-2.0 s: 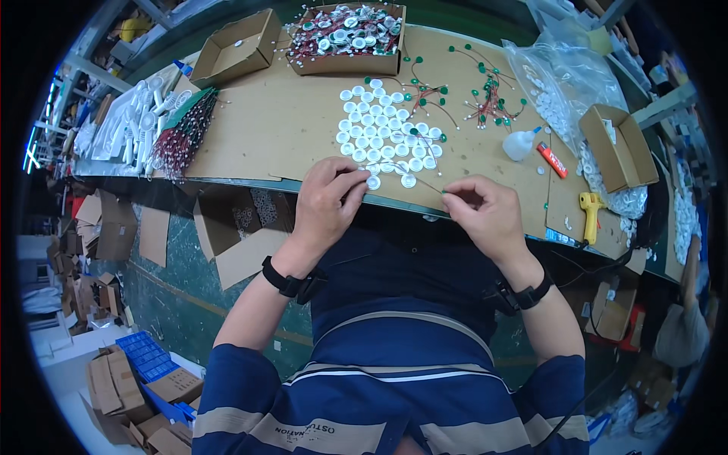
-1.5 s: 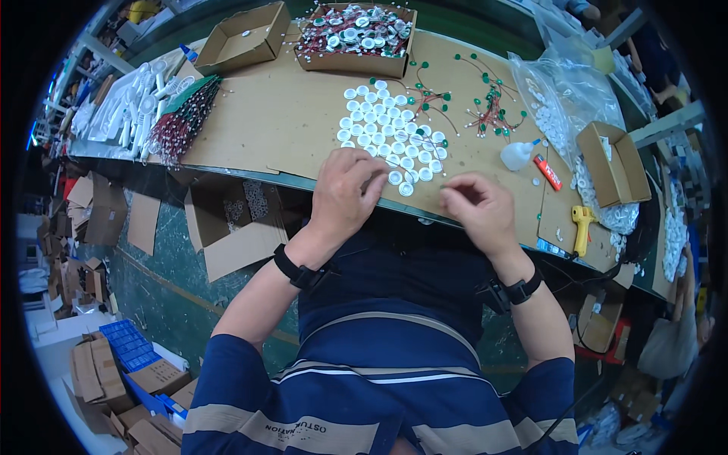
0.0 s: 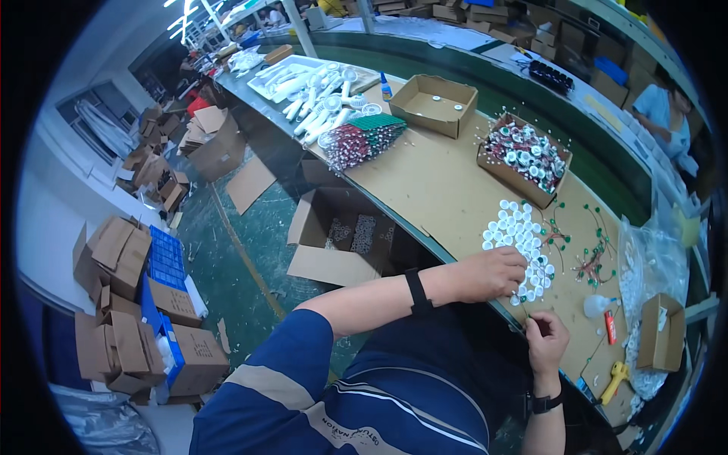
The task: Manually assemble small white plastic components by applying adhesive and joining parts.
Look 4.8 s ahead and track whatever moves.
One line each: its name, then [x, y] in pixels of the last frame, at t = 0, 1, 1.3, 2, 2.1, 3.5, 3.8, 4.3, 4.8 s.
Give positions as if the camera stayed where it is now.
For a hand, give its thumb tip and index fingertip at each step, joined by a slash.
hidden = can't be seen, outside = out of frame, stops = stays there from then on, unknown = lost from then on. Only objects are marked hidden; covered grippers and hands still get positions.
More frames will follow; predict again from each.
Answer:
small green circuit disc with red wires: [528, 320] [508, 326] [500, 309] [518, 297] [520, 298] [506, 312] [511, 302] [510, 302] [511, 308]
round white plastic cap: [495, 274] [495, 274] [495, 274] [513, 297] [515, 299] hidden [513, 297] stops
left hand: [506, 294]/[514, 290] [554, 277]/[564, 267] [475, 265]/[483, 258] [501, 304]/[511, 293] [504, 306]/[516, 293] [500, 311]/[502, 306] [500, 302]/[506, 292] [501, 303]/[511, 292] [502, 308]/[507, 298]
right hand: [527, 322]/[531, 317] [511, 334]/[515, 327] [503, 316]/[507, 307] [520, 303]/[522, 297] [523, 303]/[524, 298] [508, 318]/[512, 307] [512, 310]/[517, 299] [512, 306]/[517, 299] [513, 315]/[515, 305]

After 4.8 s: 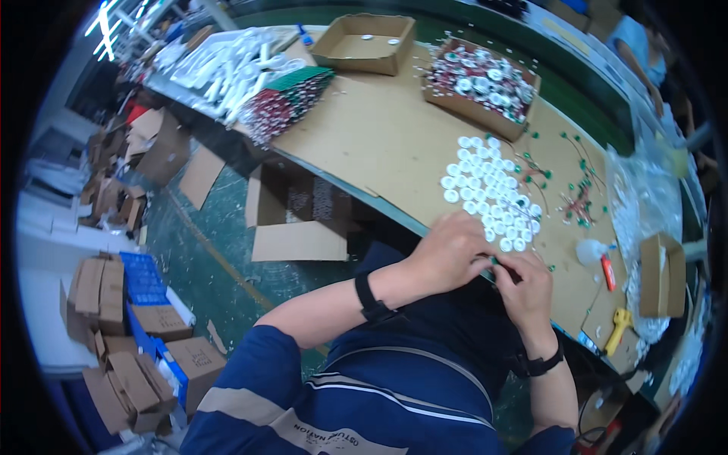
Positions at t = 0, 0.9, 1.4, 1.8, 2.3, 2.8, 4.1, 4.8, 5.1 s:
small green circuit disc with red wires: [494, 260] [511, 245] [518, 241] [516, 241] [509, 253] [507, 248] [496, 269] [495, 255] [495, 249]
round white plastic cap: [497, 249] [510, 244] [516, 240] [514, 241] hidden hidden [496, 267] [495, 252] [494, 246]
left hand: [483, 261]/[488, 250] [358, 287]/[359, 282] [346, 293]/[347, 289] [347, 302]/[347, 298] [371, 307]/[382, 303] [346, 296]/[347, 295] [338, 259]/[342, 256] [306, 253]/[309, 253] [322, 255]/[325, 254]
right hand: [497, 268]/[498, 256] [512, 252]/[515, 243] [516, 248]/[519, 237] [516, 247]/[519, 236] [512, 259]/[512, 248] [508, 255]/[508, 242] [500, 283]/[501, 262] [509, 306]/[507, 292] [501, 260]/[501, 247]

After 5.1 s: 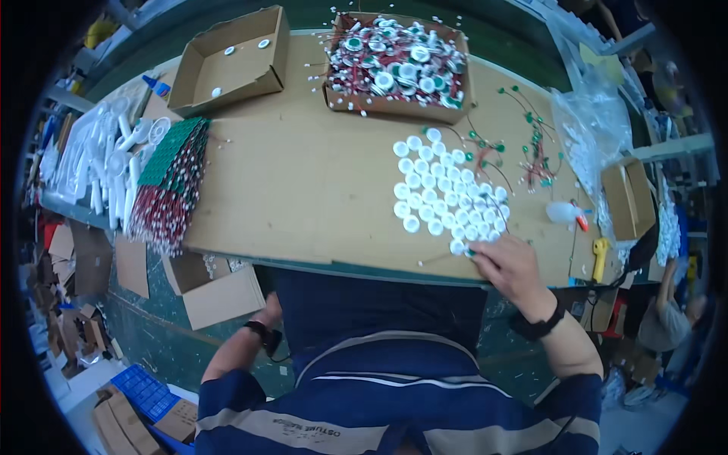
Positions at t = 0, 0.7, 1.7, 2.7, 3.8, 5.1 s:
small green circuit disc with red wires: [471, 253] [445, 262] [429, 254] stops
round white plastic cap: [470, 251] [444, 261] [427, 253] stops
left hand: [297, 290]/[299, 287] [396, 227]/[427, 195] [415, 260]/[423, 242] [418, 261]/[425, 246] [418, 264]/[430, 239] [419, 262]/[427, 246]
right hand: [480, 261]/[477, 251] [450, 267]/[452, 257] [434, 259]/[434, 251] stops

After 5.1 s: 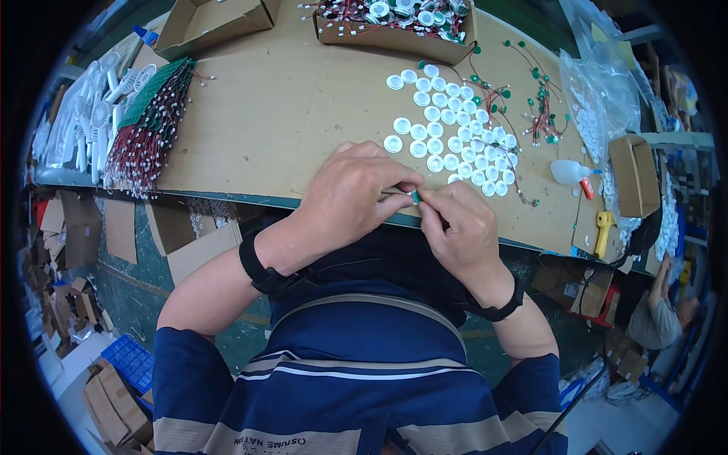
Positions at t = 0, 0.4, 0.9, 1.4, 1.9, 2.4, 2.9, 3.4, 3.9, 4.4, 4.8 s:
white glue bottle with blue nozzle: [568, 172] [568, 172] [568, 172] [568, 172] [568, 172] [565, 170] [540, 175] [495, 188] [485, 189] stops
small green circuit disc with red wires: [415, 197] [415, 198] [415, 198] [414, 197] [410, 194] [392, 180] [399, 178] [411, 171] [407, 186] stops
round white plastic cap: [413, 197] [414, 197] [413, 198] [413, 197] [408, 192] [393, 181] [400, 178] [411, 171] [408, 186] stops
left hand: [404, 203]/[414, 183] [403, 204]/[415, 185] [402, 205]/[417, 186] [402, 205]/[415, 188] [396, 209]/[405, 202] [376, 191]/[386, 184] [389, 190]/[396, 183] [399, 182]/[408, 174] [395, 194]/[404, 188] stops
right hand: [423, 204]/[423, 192] [425, 203]/[425, 194] [424, 203]/[426, 195] [423, 205]/[426, 198] [426, 206]/[430, 197] [560, 175]/[586, 168] [530, 189]/[539, 155] [488, 187]/[487, 172] [477, 188]/[477, 176] unknown

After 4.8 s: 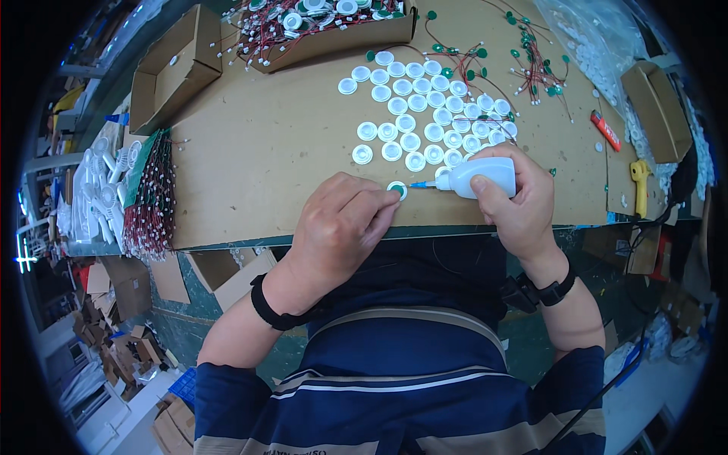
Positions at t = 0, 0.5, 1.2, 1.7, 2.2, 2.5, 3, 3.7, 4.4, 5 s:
white glue bottle with blue nozzle: [480, 179] [480, 178] [478, 184] [488, 182] [506, 155] [545, 131] [582, 116] [574, 113] [572, 111] [584, 123]
small green circuit disc with red wires: [397, 190] [397, 190] [397, 189] [396, 187] [398, 186] [363, 181] [268, 147] [223, 118] [212, 122] [220, 115]
round white plastic cap: [397, 190] [398, 190] [398, 189] [398, 187] [398, 186] [365, 180] [270, 146] [225, 117] [214, 121] [222, 114]
left hand: [389, 203]/[392, 198] [385, 202]/[391, 195] [381, 197]/[387, 191] [380, 196]/[387, 190] [383, 197]/[390, 188] [352, 193]/[358, 183] [259, 159]/[260, 151] [217, 127]/[216, 121] [205, 132]/[208, 125] [209, 126]/[212, 119]
right hand: [472, 182]/[473, 165] [471, 177]/[473, 160] [469, 183]/[471, 166] [479, 185]/[476, 165] [500, 167]/[502, 131] [524, 141]/[535, 113] [570, 118]/[579, 107] [563, 117]/[572, 103] [557, 120]/[567, 113] [587, 135]/[611, 111]

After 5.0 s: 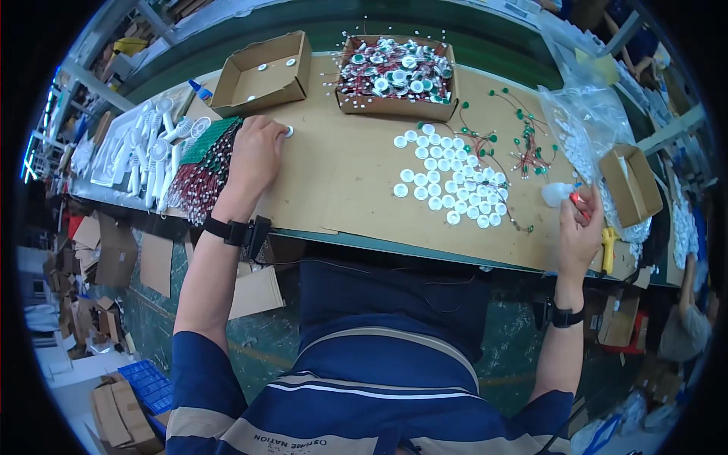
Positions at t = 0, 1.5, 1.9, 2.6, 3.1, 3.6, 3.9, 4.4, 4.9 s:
left hand: [278, 136]/[281, 131] [278, 134]/[281, 134] [274, 132]/[282, 134] [249, 228]/[257, 216] [239, 246]/[245, 236] [237, 231]/[241, 221] [241, 240]/[247, 228] [252, 242]/[259, 226] [273, 251]/[282, 243]
right hand: [561, 204]/[582, 186] [524, 216]/[526, 203] [528, 217]/[530, 203] [526, 226]/[526, 212] [521, 220]/[520, 205] [516, 226]/[514, 211] [517, 230]/[513, 214] [510, 227]/[507, 209] [513, 231]/[511, 214]

